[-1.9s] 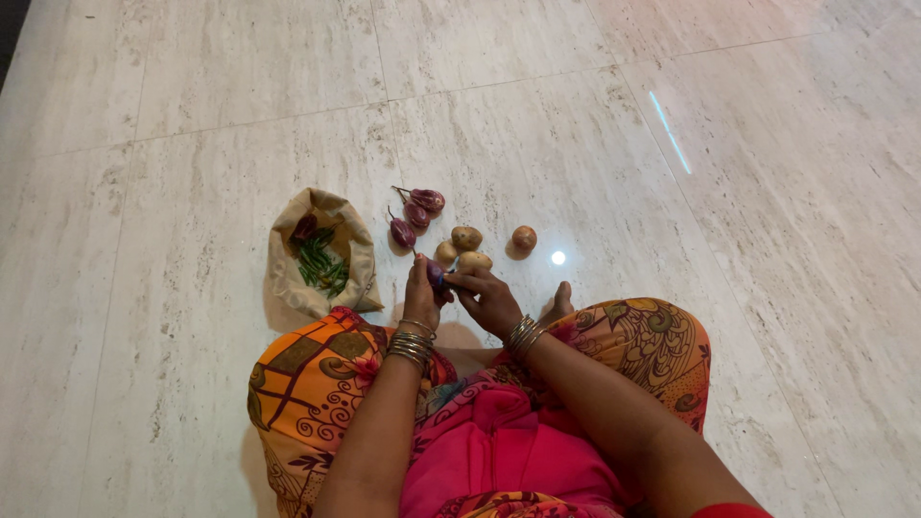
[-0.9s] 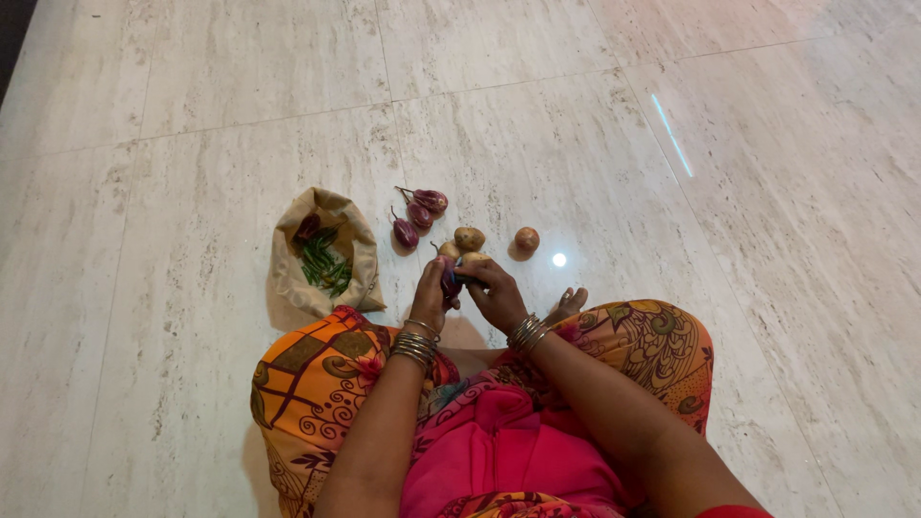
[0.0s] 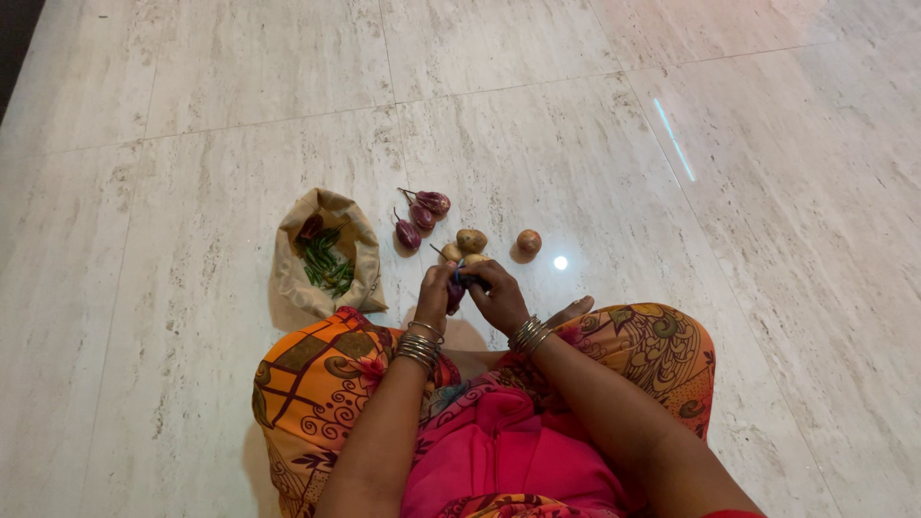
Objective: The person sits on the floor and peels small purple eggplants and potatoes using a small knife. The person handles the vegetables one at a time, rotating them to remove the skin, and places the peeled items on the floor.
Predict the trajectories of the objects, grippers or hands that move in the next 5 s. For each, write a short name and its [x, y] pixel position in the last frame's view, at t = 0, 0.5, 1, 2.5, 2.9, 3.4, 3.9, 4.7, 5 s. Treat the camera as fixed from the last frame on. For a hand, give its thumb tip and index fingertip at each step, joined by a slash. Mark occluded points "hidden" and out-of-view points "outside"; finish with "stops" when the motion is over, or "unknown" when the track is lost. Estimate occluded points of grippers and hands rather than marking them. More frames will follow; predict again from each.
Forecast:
small blue peeling knife: [466, 278] [452, 296] [471, 278] [451, 291] [478, 270] [450, 287] [462, 281] [471, 279] [454, 289]
left hand: [448, 260]/[453, 269] [422, 265]/[438, 275] [452, 266]/[466, 274] [422, 264]/[438, 262] [464, 272]/[472, 265] [429, 263]/[430, 262] [443, 268]/[458, 276] [453, 276]/[468, 277] [436, 270]/[447, 256]
right hand: [471, 284]/[463, 271] [464, 308]/[446, 297] [475, 284]/[464, 269] [463, 302]/[448, 288] [486, 277]/[474, 262] [466, 296]/[451, 285] [472, 289]/[458, 275] [479, 285]/[466, 269] [465, 303]/[447, 291]

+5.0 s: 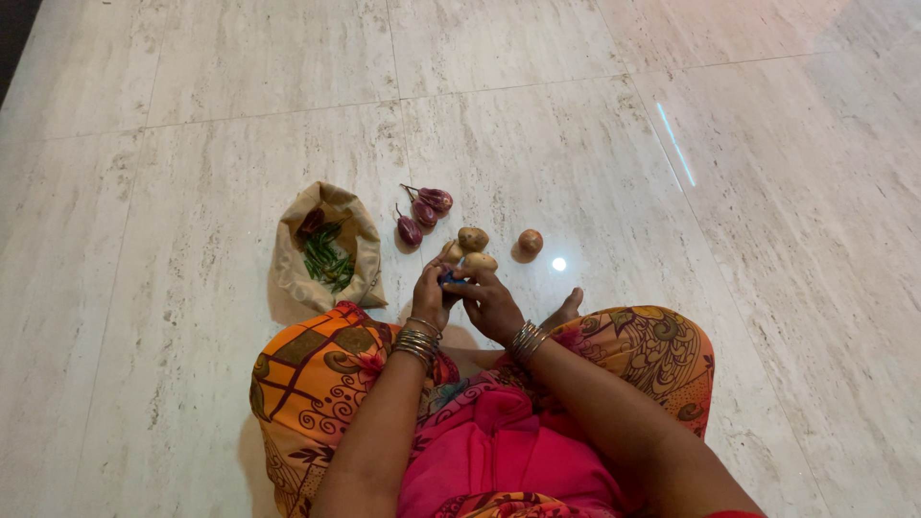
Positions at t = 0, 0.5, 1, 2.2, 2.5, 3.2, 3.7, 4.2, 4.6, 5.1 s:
small purple eggplant: [449, 281] [461, 283] [447, 270] [452, 279] [471, 283] [463, 263] [458, 254] [468, 263] [453, 255] [471, 273]
small blue peeling knife: [455, 285] [469, 272] [454, 283] [459, 277] [477, 265] [472, 262] [470, 262] [482, 265] [469, 262] [485, 271]
left hand: [437, 265]/[448, 251] [449, 265]/[467, 265] [437, 258]/[447, 250] [443, 259]/[453, 255] [460, 268]/[475, 255] [456, 259]/[464, 249] [457, 260]/[457, 244] [471, 266]/[465, 249] [457, 258]/[448, 244] [462, 273]/[464, 259]
right hand: [466, 299]/[448, 287] [478, 280]/[465, 267] [464, 296]/[450, 287] [469, 285]/[457, 272] [488, 272]/[475, 258] [483, 275]/[469, 260] [484, 277]/[468, 261] [488, 269]/[476, 255] [481, 277]/[467, 260] [492, 276]/[481, 259]

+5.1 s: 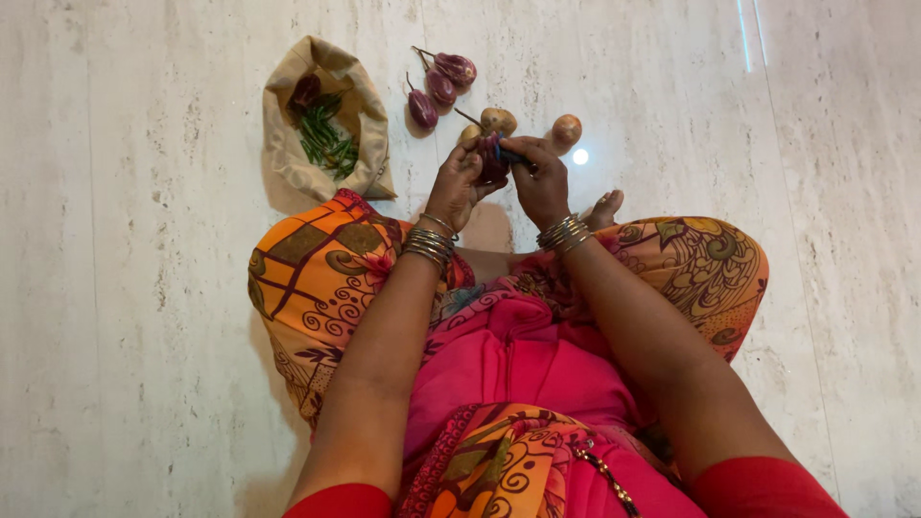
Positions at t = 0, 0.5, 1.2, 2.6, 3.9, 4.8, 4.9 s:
small purple eggplant: [491, 155] [473, 143] [492, 161] [455, 145] [416, 62] [407, 62] [407, 62]
small blue peeling knife: [509, 155] [484, 156] [506, 157] [485, 165] [490, 153] stops
left hand: [480, 156]/[484, 137] [463, 147]/[467, 134] [495, 163]/[495, 150] [464, 141]/[463, 135] [427, 66]/[406, 74] [326, 111]/[327, 95] [330, 110]/[327, 100]
right hand: [517, 162]/[505, 140] [496, 176]/[480, 155] [516, 165]/[502, 144] [497, 176]/[482, 160] [494, 166]/[486, 145] stops

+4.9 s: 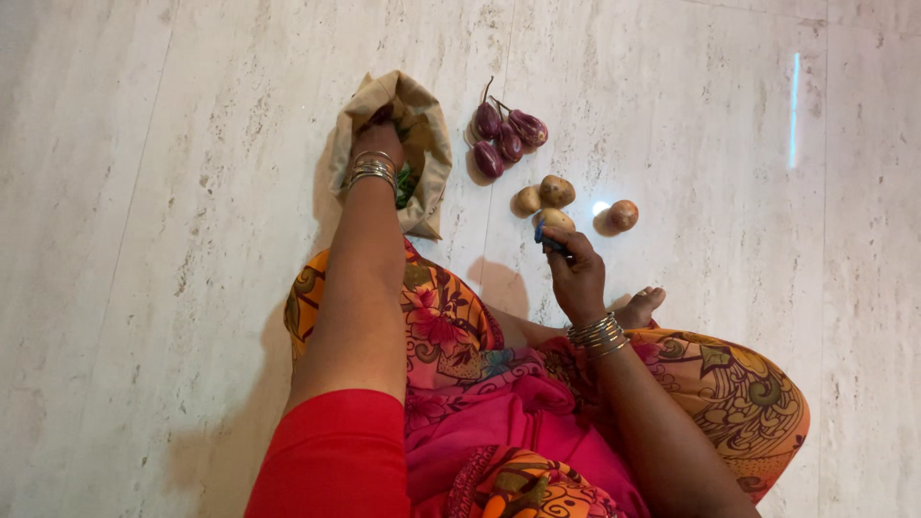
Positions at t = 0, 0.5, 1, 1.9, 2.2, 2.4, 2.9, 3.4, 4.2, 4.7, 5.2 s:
small blue peeling knife: [548, 239] [549, 240] [552, 241] [563, 252] [573, 246] [582, 237] [560, 234] [581, 231] [593, 230] [568, 241] [575, 235]
green chili pepper: hidden hidden [432, 137] [537, 238] [547, 252] [561, 247] [555, 226] [564, 243] [578, 250] [565, 231] [561, 241]
left hand: [390, 141]/[389, 130] [394, 145]/[389, 140] [437, 158]/[446, 124] [529, 226]/[534, 228] [548, 246]/[547, 248] [551, 249]/[552, 247] [550, 248]/[554, 234] [569, 253]/[574, 241] [572, 263]/[577, 245] [562, 250]/[566, 225] [562, 266]/[565, 240]
right hand: [548, 250]/[545, 230] [548, 249]/[545, 229] [550, 252]/[549, 232] [557, 260]/[558, 243] [570, 254]/[573, 236] [580, 246]/[585, 229] [566, 249]/[562, 232] [583, 250]/[581, 229] [597, 246]/[595, 226] [574, 259]/[566, 240] [583, 254]/[574, 233]

